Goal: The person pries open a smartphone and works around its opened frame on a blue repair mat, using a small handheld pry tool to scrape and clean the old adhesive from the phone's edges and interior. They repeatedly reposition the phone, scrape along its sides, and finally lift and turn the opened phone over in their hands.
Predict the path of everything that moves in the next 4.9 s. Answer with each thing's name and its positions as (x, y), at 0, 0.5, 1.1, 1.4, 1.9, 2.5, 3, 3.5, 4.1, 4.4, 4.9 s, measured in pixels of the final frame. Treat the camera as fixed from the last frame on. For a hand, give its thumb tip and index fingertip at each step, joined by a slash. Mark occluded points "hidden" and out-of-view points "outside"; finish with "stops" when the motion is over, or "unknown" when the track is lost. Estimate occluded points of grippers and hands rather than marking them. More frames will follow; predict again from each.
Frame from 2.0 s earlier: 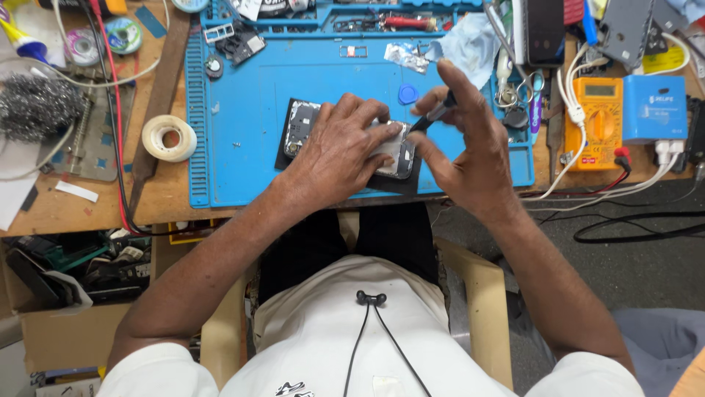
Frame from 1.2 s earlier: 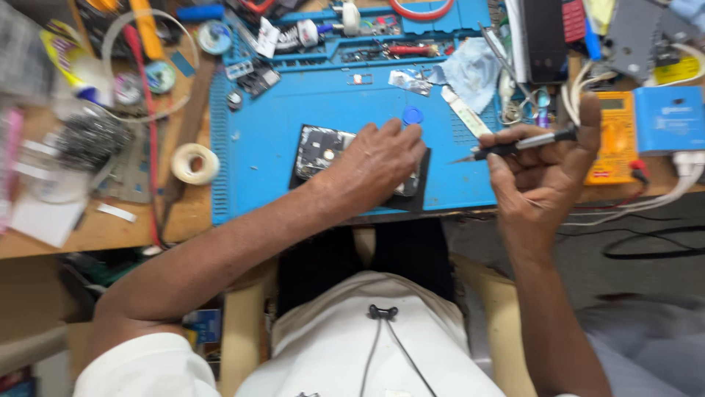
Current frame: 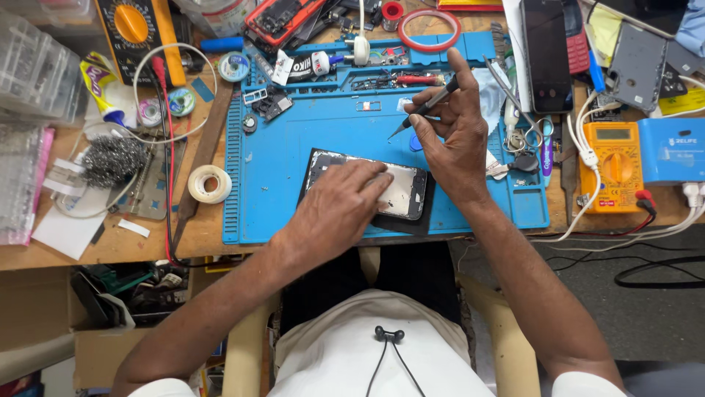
black and silver precision screwdriver: (426, 106) (477, 135) (474, 150) (474, 152) (477, 152) (466, 152) (445, 148) (450, 153) (420, 153) (422, 149) (432, 147)
left hand: (380, 204)/(386, 174) (391, 221)/(400, 177) (389, 224)/(403, 173) (389, 223)/(403, 173) (389, 226)/(404, 175) (388, 224)/(404, 174) (390, 226)/(403, 175) (390, 225)/(404, 173) stops
right hand: (414, 118)/(455, 60) (459, 142)/(525, 98) (457, 161)/(517, 118) (458, 162)/(517, 119) (460, 161)/(519, 118) (447, 161)/(494, 118) (427, 162)/(448, 113) (433, 163)/(465, 122) (410, 165)/(408, 123) (412, 162)/(420, 124) (416, 158)/(433, 113)

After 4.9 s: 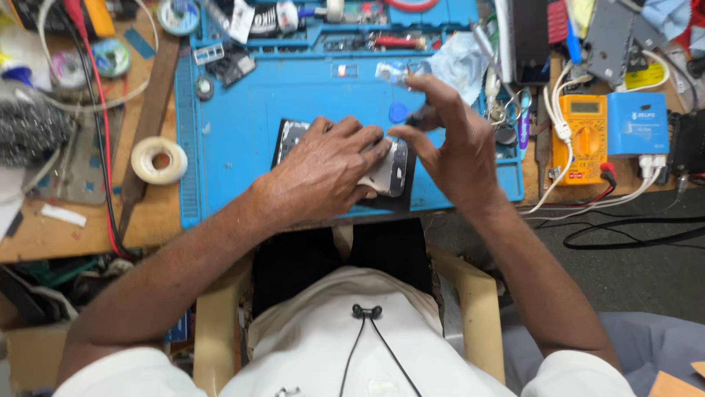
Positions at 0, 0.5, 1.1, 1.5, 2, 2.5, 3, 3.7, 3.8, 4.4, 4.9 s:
black and silver precision screwdriver: (414, 118) (408, 119) (416, 110) (409, 114) (413, 115) (424, 108) (483, 105) (504, 142) (505, 143) (494, 143) (465, 121)
left hand: (365, 196)/(382, 142) (367, 197)/(383, 146) (369, 197)/(384, 142) (369, 195)/(384, 140) (370, 196)/(383, 140) (371, 167)/(380, 136) (390, 134)/(388, 133) (385, 130)/(387, 118) (391, 130)/(385, 117) (352, 105)/(351, 99) (353, 201)/(360, 141)
right hand: (396, 129)/(418, 80) (403, 130)/(402, 85) (399, 127)/(410, 73) (407, 122)/(410, 75) (406, 125)/(412, 76) (408, 125)/(444, 62) (462, 120)/(554, 66) (487, 156)/(583, 122) (487, 157)/(584, 124) (477, 147)/(570, 111) (448, 125)/(526, 89)

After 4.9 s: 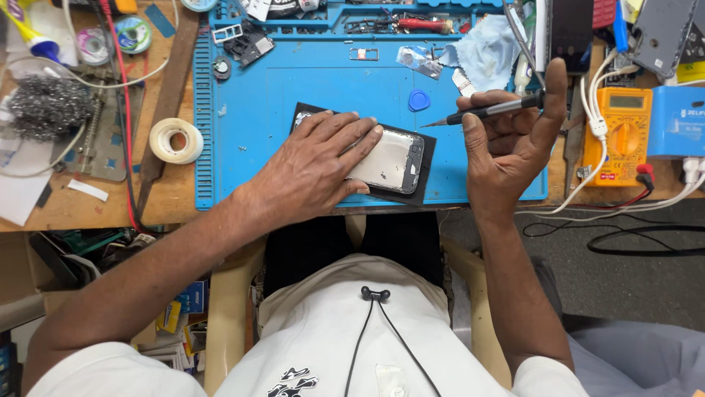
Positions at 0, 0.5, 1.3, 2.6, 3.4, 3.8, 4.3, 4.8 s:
black and silver precision screwdriver: (488, 111) (478, 116) (293, 113) (388, 88) (323, 92) (333, 95) (496, 154) (490, 117)
left hand: (366, 190)/(377, 128) (359, 192)/(366, 138) (249, 160)/(239, 152) (250, 169)/(244, 152) (262, 161)/(252, 140) (258, 155)/(247, 138) (376, 194)/(394, 181) (389, 189)/(400, 143)
right hand: (470, 116)/(558, 79) (464, 123)/(534, 84) (283, 124)/(312, 49) (374, 98)/(434, 36) (313, 98)/(336, 35) (326, 101)/(360, 43) (485, 146)/(554, 117) (475, 110)/(541, 79)

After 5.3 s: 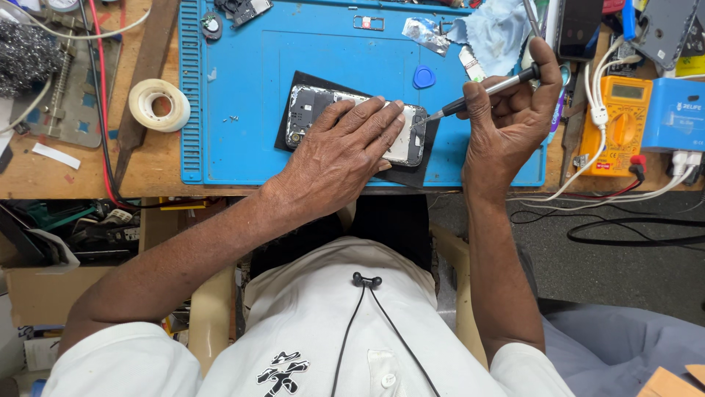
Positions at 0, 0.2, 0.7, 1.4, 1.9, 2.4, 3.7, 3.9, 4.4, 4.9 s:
black and silver precision screwdriver: (480, 96) (480, 96) (480, 96) (479, 104) (475, 109) (448, 106) (435, 104) (447, 104) (450, 97) (499, 88)
right hand: (464, 87)/(529, 56) (462, 88)/(526, 56) (462, 88)/(528, 58) (462, 98)/(533, 71) (460, 104)/(529, 77) (421, 111)/(455, 68) (416, 117)/(448, 64) (415, 113)/(450, 65) (418, 108)/(460, 53) (472, 93)/(574, 42)

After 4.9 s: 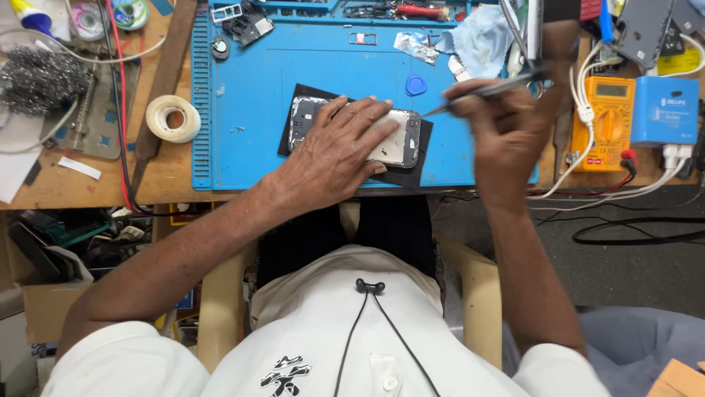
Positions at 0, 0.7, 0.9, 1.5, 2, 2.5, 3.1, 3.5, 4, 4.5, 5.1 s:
black and silver precision screwdriver: (485, 90) (499, 98) (436, 88) (272, 79) (283, 74) (490, 71) (475, 99) stops
left hand: (378, 170)/(394, 127) (390, 175)/(392, 122) (375, 224)/(377, 196) (313, 358)/(334, 341) (303, 289)/(305, 254) (350, 198)/(348, 146) (390, 185)/(393, 126) (391, 186)/(394, 128) (391, 187)/(396, 124) stops
right hand: (460, 97)/(549, 45) (476, 97)/(529, 69) (420, 93)/(470, 58) (263, 87)/(289, 26) (271, 80)/(308, 19) (473, 65)/(539, 29) (464, 87)/(519, 64) (461, 91)/(516, 66) stops

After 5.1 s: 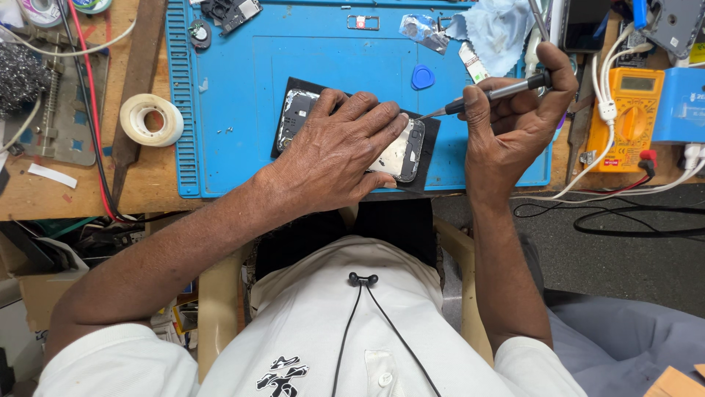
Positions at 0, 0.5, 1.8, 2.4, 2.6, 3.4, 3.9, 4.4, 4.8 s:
black and silver precision screwdriver: (485, 97) (483, 104) (454, 102) (435, 97) (436, 96) (439, 98) (447, 91) (442, 92) (440, 94)
right hand: (466, 90)/(535, 65) (460, 100)/(529, 75) (440, 108)/(483, 75) (423, 99)/(451, 51) (428, 93)/(471, 39) (417, 112)/(445, 62) (414, 104)/(451, 52) (417, 102)/(459, 44) (419, 108)/(456, 61)

